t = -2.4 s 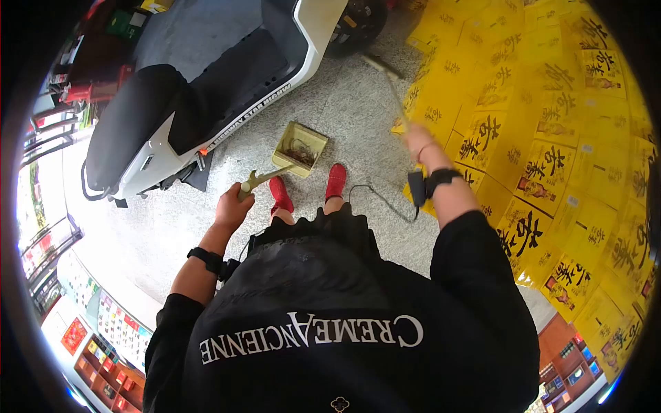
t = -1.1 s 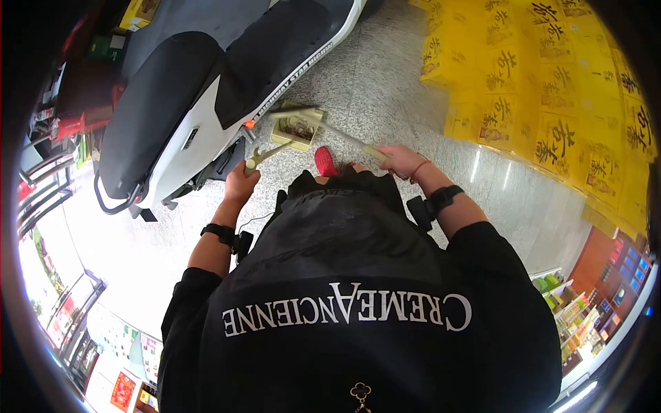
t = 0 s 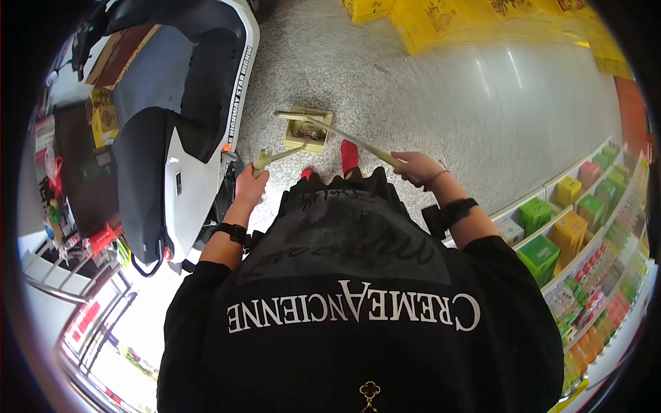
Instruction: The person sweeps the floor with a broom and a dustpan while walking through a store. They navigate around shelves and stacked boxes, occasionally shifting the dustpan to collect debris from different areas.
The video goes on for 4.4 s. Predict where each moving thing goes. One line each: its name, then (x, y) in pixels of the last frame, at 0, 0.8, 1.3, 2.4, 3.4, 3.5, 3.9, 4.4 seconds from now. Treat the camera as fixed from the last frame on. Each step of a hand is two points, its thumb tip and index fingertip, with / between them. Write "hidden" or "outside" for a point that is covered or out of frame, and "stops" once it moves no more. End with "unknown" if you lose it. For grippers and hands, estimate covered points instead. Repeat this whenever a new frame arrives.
pale green long-handled dustpan: (307, 133) (270, 191) (285, 210) (344, 298) (304, 305) (299, 306) (287, 317) (288, 338)
pale green broom: (347, 136) (348, 205) (337, 258) (370, 324) (323, 332) (331, 336) (323, 336) (310, 358)
left hand: (267, 172)/(262, 170) (233, 217)/(231, 207) (244, 228)/(244, 220) (312, 296)/(313, 288) (280, 305)/(281, 297) (276, 308)/(277, 300) (269, 319)/(270, 311) (273, 339)/(272, 333)
right hand: (397, 171)/(391, 157) (340, 238)/(344, 234) (337, 311)/(346, 298) (352, 352)/(360, 343) (308, 361)/(317, 353) (315, 361)/(323, 354) (310, 351)/(313, 347) (306, 377)/(313, 370)

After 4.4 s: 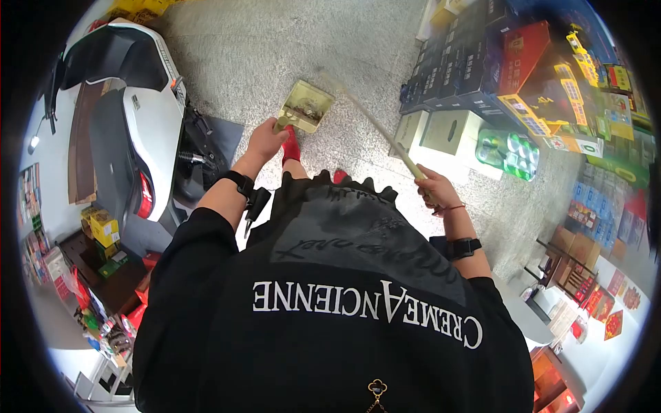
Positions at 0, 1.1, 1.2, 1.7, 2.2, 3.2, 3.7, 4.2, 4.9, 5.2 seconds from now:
pale green long-handled dustpan: (305, 108) (291, 235) (289, 248) (289, 290) (286, 291) (312, 308) (343, 324) (366, 323) (434, 297) (455, 288)
pale green broom: (374, 123) (353, 196) (371, 190) (336, 258) (299, 246) (338, 291) (391, 285) (402, 322) (466, 290) (483, 290)
left hand: (287, 133)/(279, 128) (290, 270)/(283, 267) (289, 283)/(283, 279) (296, 318)/(290, 316) (299, 325)/(297, 325) (320, 339)/(318, 339) (340, 349)/(335, 347) (356, 345)/(349, 342) (418, 322)/(411, 320) (438, 308)/(431, 304)
right hand: (417, 181)/(416, 167) (415, 231)/(412, 215) (414, 220)/(414, 206) (376, 280)/(373, 268) (345, 253)/(339, 242) (388, 299)/(380, 286) (408, 298)/(409, 294) (438, 335)/(432, 320) (480, 311)/(479, 296) (499, 317)/(497, 304)

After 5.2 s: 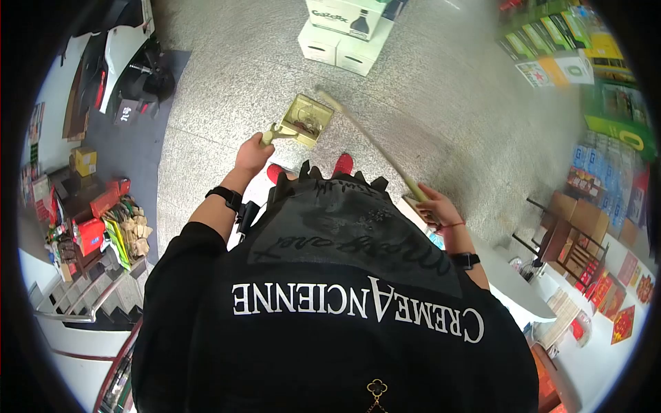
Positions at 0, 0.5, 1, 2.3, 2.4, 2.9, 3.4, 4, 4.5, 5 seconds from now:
pale green long-handled dustpan: (306, 122) (362, 112) (402, 109) (490, 87) (497, 87) (521, 81) (520, 72) (517, 45) (514, 20) (505, 9)
pale green broom: (370, 139) (458, 170) (439, 148) (535, 136) (545, 138) (544, 119) (552, 104) (550, 87) (545, 52) (546, 46)
left hand: (271, 146)/(265, 143) (326, 124)/(319, 117) (372, 111)/(365, 105) (472, 83)/(464, 77) (479, 81)/(470, 75) (511, 81)/(503, 74) (510, 68)/(501, 60) (509, 45)/(500, 40) (508, 24)/(500, 21) (498, 11)/(488, 8)
right hand: (419, 206)/(418, 186) (453, 197)/(456, 198) (453, 209)/(453, 195) (539, 181)/(537, 175) (544, 175)/(542, 171) (547, 151)/(543, 143) (568, 146)/(563, 139) (556, 111)/(554, 111) (571, 85)/(563, 82) (551, 59)/(552, 61)

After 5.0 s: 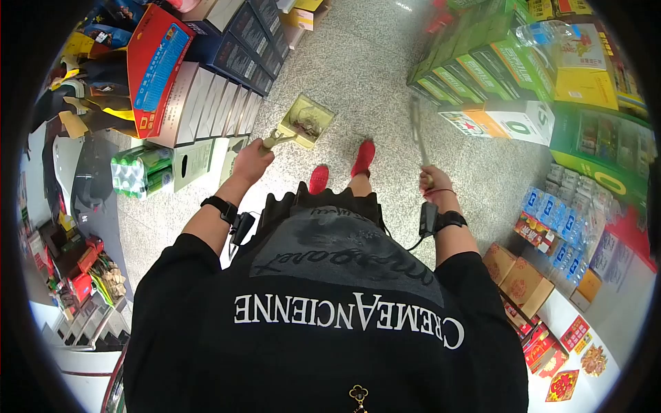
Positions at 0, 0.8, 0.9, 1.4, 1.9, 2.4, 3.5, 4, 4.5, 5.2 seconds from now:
pale green long-handled dustpan: (306, 123) (340, 59) (345, 55) (358, 29) outside outside outside outside outside (448, 73)
pale green broom: (420, 139) (434, 44) (437, 28) (408, 43) outside outside outside outside (425, 8) (485, 142)
left hand: (271, 154)/(263, 148) (312, 93)/(300, 93) (315, 88)/(303, 89) (334, 53)/(322, 54) (333, 15)/(323, 17) outside outside outside outside (412, 59)/(406, 53)
right hand: (422, 167)/(424, 169) (460, 82)/(456, 71) (456, 61)/(451, 55) (447, 74)/(437, 64) (456, 21)/(450, 17) (432, 13)/(427, 11) outside outside (450, 34)/(444, 32) (503, 220)/(496, 205)

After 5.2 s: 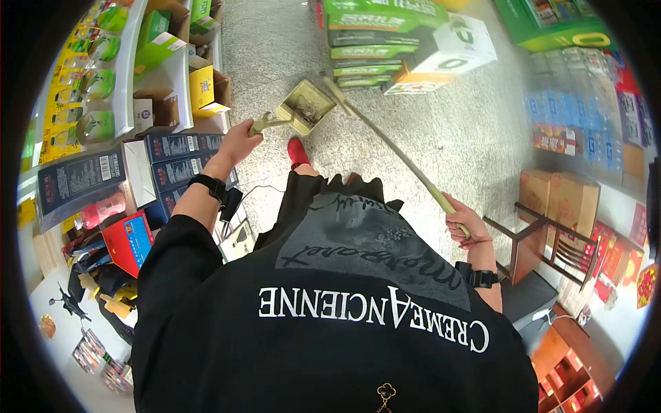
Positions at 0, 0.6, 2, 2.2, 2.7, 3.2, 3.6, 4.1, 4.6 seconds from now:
pale green long-handled dustpan: (305, 108) (348, 160) (495, 193) (506, 186) (532, 157) (538, 142) (548, 136) (556, 130) (553, 96)
pale green broom: (388, 144) (440, 195) (499, 219) (519, 220) (538, 200) (559, 178) (571, 173) (568, 147) (574, 113)
left hand: (261, 136)/(255, 131) (324, 182)/(319, 175) (483, 199)/(479, 189) (493, 188)/(488, 180) (526, 168)/(520, 160) (534, 151)/(527, 145) (545, 146)/(539, 140) (554, 139)/(548, 135) (553, 108)/(547, 105)
right hand: (449, 218)/(443, 197) (436, 223)/(440, 220) (505, 263)/(502, 250) (516, 269)/(514, 259) (535, 229)/(533, 225) (564, 214)/(561, 206) (569, 189)/(569, 191) (581, 181)/(575, 172) (578, 129)/(577, 128)

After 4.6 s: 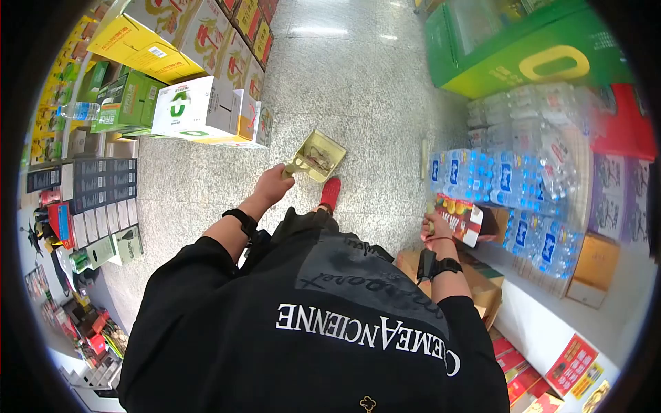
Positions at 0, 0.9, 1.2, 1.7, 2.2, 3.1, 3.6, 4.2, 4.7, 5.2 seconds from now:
pale green long-handled dustpan: (317, 158) (374, 90) (399, 69) (408, 57) (377, 33) (324, 5) outside outside outside outside
pale green broom: (427, 186) (482, 116) (485, 106) (453, 80) (446, 41) outside outside outside outside outside
left hand: (292, 179)/(287, 175) (347, 106)/(338, 104) (380, 86)/(370, 86) (397, 69)/(387, 67) (364, 42)/(354, 43) (307, 19)/(299, 22) outside outside outside outside
right hand: (425, 215)/(428, 212) (491, 147)/(490, 144) (485, 125)/(487, 127) (490, 114)/(480, 108) (459, 61)/(458, 60) (427, 12)/(427, 15) outside/(404, 1) outside outside outside

